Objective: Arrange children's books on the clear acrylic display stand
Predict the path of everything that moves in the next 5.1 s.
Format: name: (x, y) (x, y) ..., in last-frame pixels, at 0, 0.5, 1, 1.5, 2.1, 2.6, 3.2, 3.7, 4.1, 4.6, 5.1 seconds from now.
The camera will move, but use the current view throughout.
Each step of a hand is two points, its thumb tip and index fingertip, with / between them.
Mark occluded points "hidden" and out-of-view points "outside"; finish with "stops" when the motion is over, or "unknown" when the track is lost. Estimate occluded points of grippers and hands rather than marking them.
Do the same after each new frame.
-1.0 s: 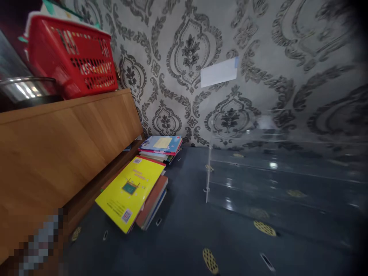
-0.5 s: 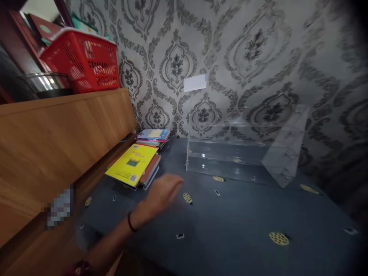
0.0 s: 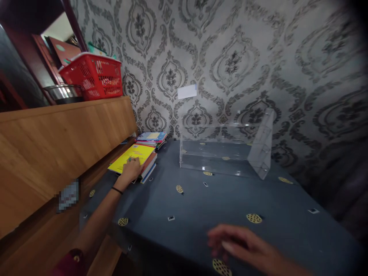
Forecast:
yellow children's workbook: (132, 158) (133, 157) (134, 161) (134, 160) (134, 160) (141, 170) (187, 221) (184, 209) (184, 207) (197, 206) (209, 205)
left hand: (143, 164)/(138, 162) (135, 160)/(136, 160) (143, 175)/(139, 165) (132, 178)/(136, 170) (135, 174)/(133, 174) (149, 183)/(146, 180) (211, 211)/(214, 203) (188, 192)/(188, 182) (174, 180)/(174, 177) (176, 190)/(175, 188) (195, 189)/(199, 188)
right hand: (216, 234)/(204, 231) (205, 195)/(198, 194) (204, 195)/(197, 194) (204, 198)/(196, 196) (205, 201)/(198, 197) (205, 200)/(199, 197) (209, 191)/(196, 200) (209, 198)/(201, 191) (209, 209)/(201, 188) (223, 189)/(224, 181) (229, 182)/(224, 177)

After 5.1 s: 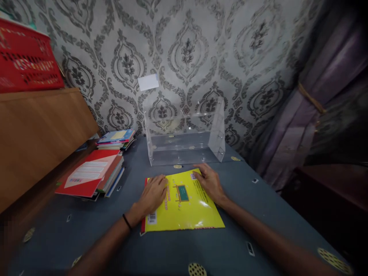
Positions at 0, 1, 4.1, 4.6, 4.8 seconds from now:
yellow children's workbook: (181, 199) (183, 199) (142, 215) stops
left hand: (166, 187)/(170, 185) (168, 184)/(175, 176) (154, 195)/(164, 182) (131, 200)/(134, 191) (128, 202)/(129, 193)
right hand: (195, 172)/(191, 168) (185, 184)/(181, 175) (166, 221)/(158, 226) (152, 194)/(145, 183) (152, 191)/(146, 180)

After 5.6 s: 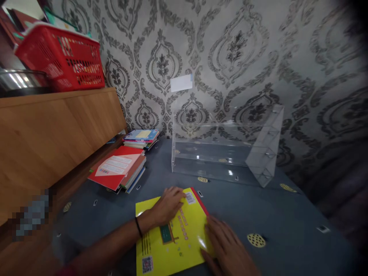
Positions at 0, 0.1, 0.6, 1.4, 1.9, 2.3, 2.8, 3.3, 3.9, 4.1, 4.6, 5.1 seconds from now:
yellow children's workbook: (173, 230) (172, 230) (174, 231) (174, 231) (178, 223) (184, 217) (184, 214) (185, 216) (184, 218) (186, 219) (185, 217) (187, 216)
left hand: (180, 203)/(187, 200) (181, 203)/(188, 199) (175, 203)/(186, 191) (178, 202)/(185, 197) (189, 199)/(194, 196) (194, 198)/(198, 193) (161, 192)/(169, 187) (161, 192)/(169, 186) (165, 196)/(171, 189) (182, 221)/(185, 208) (201, 253)/(199, 228) (195, 248)/(194, 239)
right hand: (200, 248)/(199, 228) (190, 239)/(187, 220) (182, 208)/(183, 191) (196, 234)/(192, 211) (196, 258)/(188, 224) (200, 248)/(192, 221) (192, 243)/(186, 215) (181, 204)/(184, 188) (195, 209)/(198, 193) (196, 209)/(198, 192) (199, 211)/(199, 195) (224, 240)/(209, 227)

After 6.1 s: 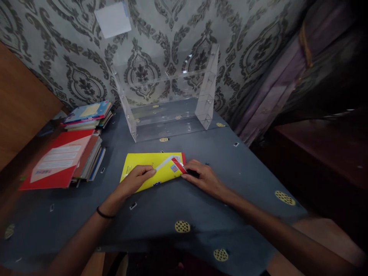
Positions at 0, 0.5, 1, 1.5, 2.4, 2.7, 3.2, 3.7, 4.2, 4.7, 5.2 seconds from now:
yellow children's workbook: (154, 169) (153, 172) (158, 150) (167, 170) (164, 190) (164, 191) (157, 189) stops
left hand: (159, 171)/(149, 179) (150, 162)/(151, 169) (131, 166)/(139, 158) (138, 167)/(141, 154) (142, 155)/(141, 150) (142, 155)/(142, 149) (146, 149)/(148, 148) (145, 152)/(149, 148) (144, 153)/(148, 147) (144, 153)/(149, 148) (148, 155)/(153, 148)
right hand: (181, 173)/(178, 172) (176, 156)/(176, 159) (195, 142)/(195, 150) (195, 162)/(191, 158) (145, 179)/(140, 169) (159, 166)/(156, 154) (178, 155)/(176, 157) (161, 162)/(157, 160) (151, 158)/(147, 152) (169, 160)/(163, 155) (187, 166)/(180, 158)

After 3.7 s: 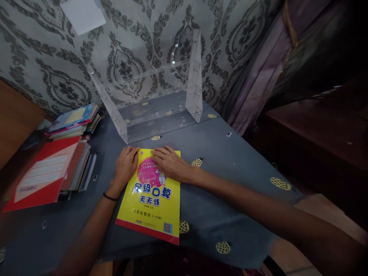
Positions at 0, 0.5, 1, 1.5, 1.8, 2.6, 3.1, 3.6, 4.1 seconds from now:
yellow children's workbook: (152, 191) (152, 191) (153, 191) (153, 190) (154, 190) (155, 188) (149, 188) (142, 190) (142, 190)
left hand: (137, 153)/(142, 149) (136, 155)/(140, 148) (137, 155)/(142, 149) (140, 157)/(145, 148) (162, 162)/(172, 156) (165, 159)/(167, 154) (162, 152)/(155, 151) (143, 153)/(137, 154) (142, 151)/(137, 153)
right hand: (155, 163)/(151, 160) (144, 159)/(140, 154) (162, 160)/(157, 155) (181, 163)/(174, 155) (182, 164)/(173, 157) (185, 244)/(170, 233) (182, 235)/(170, 227) (187, 221)/(171, 215) (176, 234)/(161, 229)

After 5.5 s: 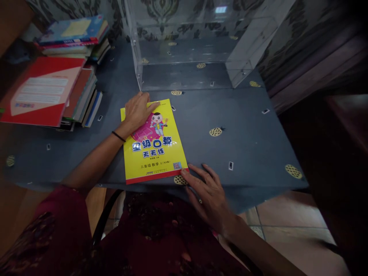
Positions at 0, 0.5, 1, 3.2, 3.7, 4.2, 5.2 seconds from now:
yellow children's workbook: (152, 140) (155, 138) (156, 140) (167, 120) (163, 127) (158, 135) (170, 131)
left hand: (157, 102)/(151, 102) (153, 110)/(149, 100) (129, 121)/(124, 116) (179, 115)/(181, 106) unknown
right hand: (190, 185)/(182, 171) (189, 171)/(181, 157) (175, 150)/(171, 135) unknown

